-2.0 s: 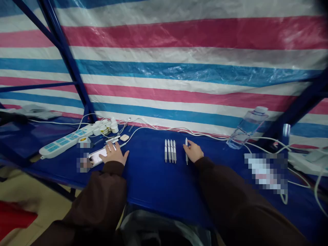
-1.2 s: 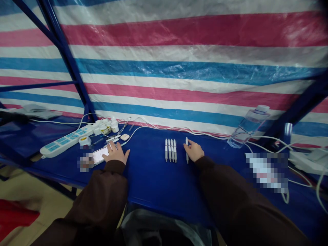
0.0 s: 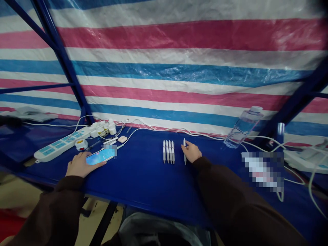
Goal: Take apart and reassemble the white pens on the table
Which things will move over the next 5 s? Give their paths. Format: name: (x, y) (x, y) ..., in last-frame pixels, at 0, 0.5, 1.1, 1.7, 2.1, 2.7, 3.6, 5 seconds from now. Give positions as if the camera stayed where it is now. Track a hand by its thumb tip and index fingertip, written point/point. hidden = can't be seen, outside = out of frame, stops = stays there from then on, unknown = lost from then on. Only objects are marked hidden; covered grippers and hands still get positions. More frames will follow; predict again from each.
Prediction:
smartphone in white case: (100, 157) (100, 155) (93, 159) stops
white pen: (173, 152) (173, 152) (173, 152) (167, 150) (168, 150) (165, 143) (169, 140) (168, 143)
left hand: (103, 161)/(92, 155) (98, 160)/(90, 148) (174, 151)/(172, 143) (171, 152)/(168, 147) (170, 151)/(166, 152) (170, 142)/(169, 142) (168, 142)/(168, 139) (168, 142)/(164, 144)
right hand: (183, 145)/(184, 143) (181, 146)/(182, 147) (180, 147)/(181, 146) (179, 148)/(181, 144) (179, 146)/(182, 143) (177, 146)/(172, 138) (179, 144)/(174, 141) (176, 146)/(173, 143)

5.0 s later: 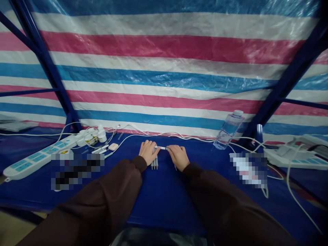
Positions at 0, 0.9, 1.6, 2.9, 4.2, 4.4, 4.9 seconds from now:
white pen: (160, 148) (160, 150) (156, 144) (151, 142) (157, 144) (158, 144) (159, 145)
grey pen grip with ink refill: hidden hidden (171, 146) (185, 143) (169, 146) stops
left hand: (160, 147)/(156, 149) (160, 147)/(156, 151) (154, 141)/(152, 150) (151, 139)/(149, 142) (154, 140)/(151, 144) (153, 139)/(152, 143) (153, 138)/(154, 143)
right hand: (169, 150)/(166, 147) (167, 153)/(165, 150) (176, 148)/(176, 147) (184, 143)/(183, 141) (173, 149)/(171, 146) stops

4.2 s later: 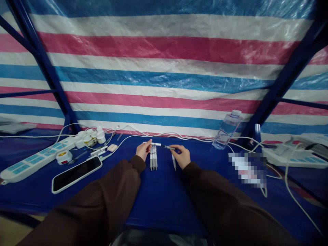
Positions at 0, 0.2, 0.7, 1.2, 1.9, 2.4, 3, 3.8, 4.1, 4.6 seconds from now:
white pen: (156, 144) (157, 144) (159, 145) (160, 146) (160, 145) (160, 146) (155, 145) (150, 155) stops
left hand: (153, 140)/(150, 145) (152, 140)/(151, 144) (152, 139)/(153, 143) (153, 139)/(154, 144) (152, 139)/(153, 144) (152, 139)/(153, 144) (144, 137)/(148, 142) (146, 137)/(145, 141) (145, 137)/(145, 139) (146, 138)/(146, 141)
right hand: (172, 150)/(170, 147) (170, 149)/(169, 147) (170, 149)/(169, 146) (172, 147)/(171, 155) (173, 147)/(172, 153) (174, 146)/(175, 155) stops

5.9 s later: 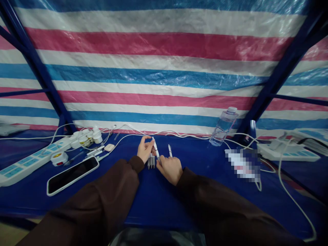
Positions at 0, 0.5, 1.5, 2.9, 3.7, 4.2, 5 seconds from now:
white pen: (170, 152) (170, 152) (165, 155) stops
white pen: (156, 150) (161, 152) (163, 157) stops
white pen: (154, 161) (154, 161) (154, 161) (154, 155) (155, 154) (155, 147) (153, 153)
left hand: (154, 140)/(152, 139) (161, 158)/(165, 154) (162, 156)/(165, 150) (157, 153)/(151, 152) (158, 155)/(153, 155) (156, 148)/(154, 151) (162, 151)/(164, 149)
right hand: (159, 160)/(162, 162) (163, 158)/(165, 158) (166, 155)/(164, 152) (166, 153)/(165, 149) (166, 153)/(165, 149) (166, 153)/(165, 149) (170, 149)/(166, 141)

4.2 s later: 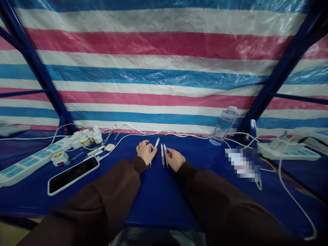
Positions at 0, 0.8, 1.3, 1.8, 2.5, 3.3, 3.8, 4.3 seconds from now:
left hand: (156, 148)/(154, 151) (162, 151)/(164, 149) (159, 146)/(158, 143) (156, 143)/(155, 140) (157, 145)/(154, 146) stops
right hand: (166, 152)/(165, 149) (170, 149)/(166, 140) (170, 148)/(166, 144) (171, 148)/(167, 144) (171, 147)/(166, 144) (167, 149)/(165, 148) stops

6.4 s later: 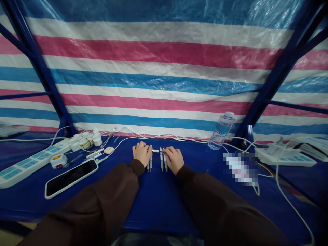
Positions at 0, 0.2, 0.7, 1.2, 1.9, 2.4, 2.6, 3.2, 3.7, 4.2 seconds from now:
white pen: (155, 151) (155, 151) (153, 148) (144, 141) (145, 141) (145, 141) (148, 141) (152, 146) (152, 147) (155, 148)
grey pen grip with ink refill: hidden hidden (163, 148) (173, 145) (174, 148) (174, 148) (172, 148) (167, 148) stops
left hand: (151, 146)/(149, 152) (151, 146)/(149, 152) (149, 144)/(148, 153) (144, 140)/(146, 147) (148, 142)/(147, 145) (148, 142)/(147, 145) (151, 143)/(149, 145) (152, 148)/(151, 146) (150, 148)/(150, 147) (150, 150)/(153, 148)
right hand: (166, 153)/(161, 151) (167, 154)/(160, 151) (169, 152)/(164, 149) (170, 147)/(172, 147) (173, 146)/(171, 147) (174, 145)/(170, 147) (171, 146)/(170, 147) (166, 150)/(167, 148) (170, 152)/(167, 149) (170, 154)/(165, 150)

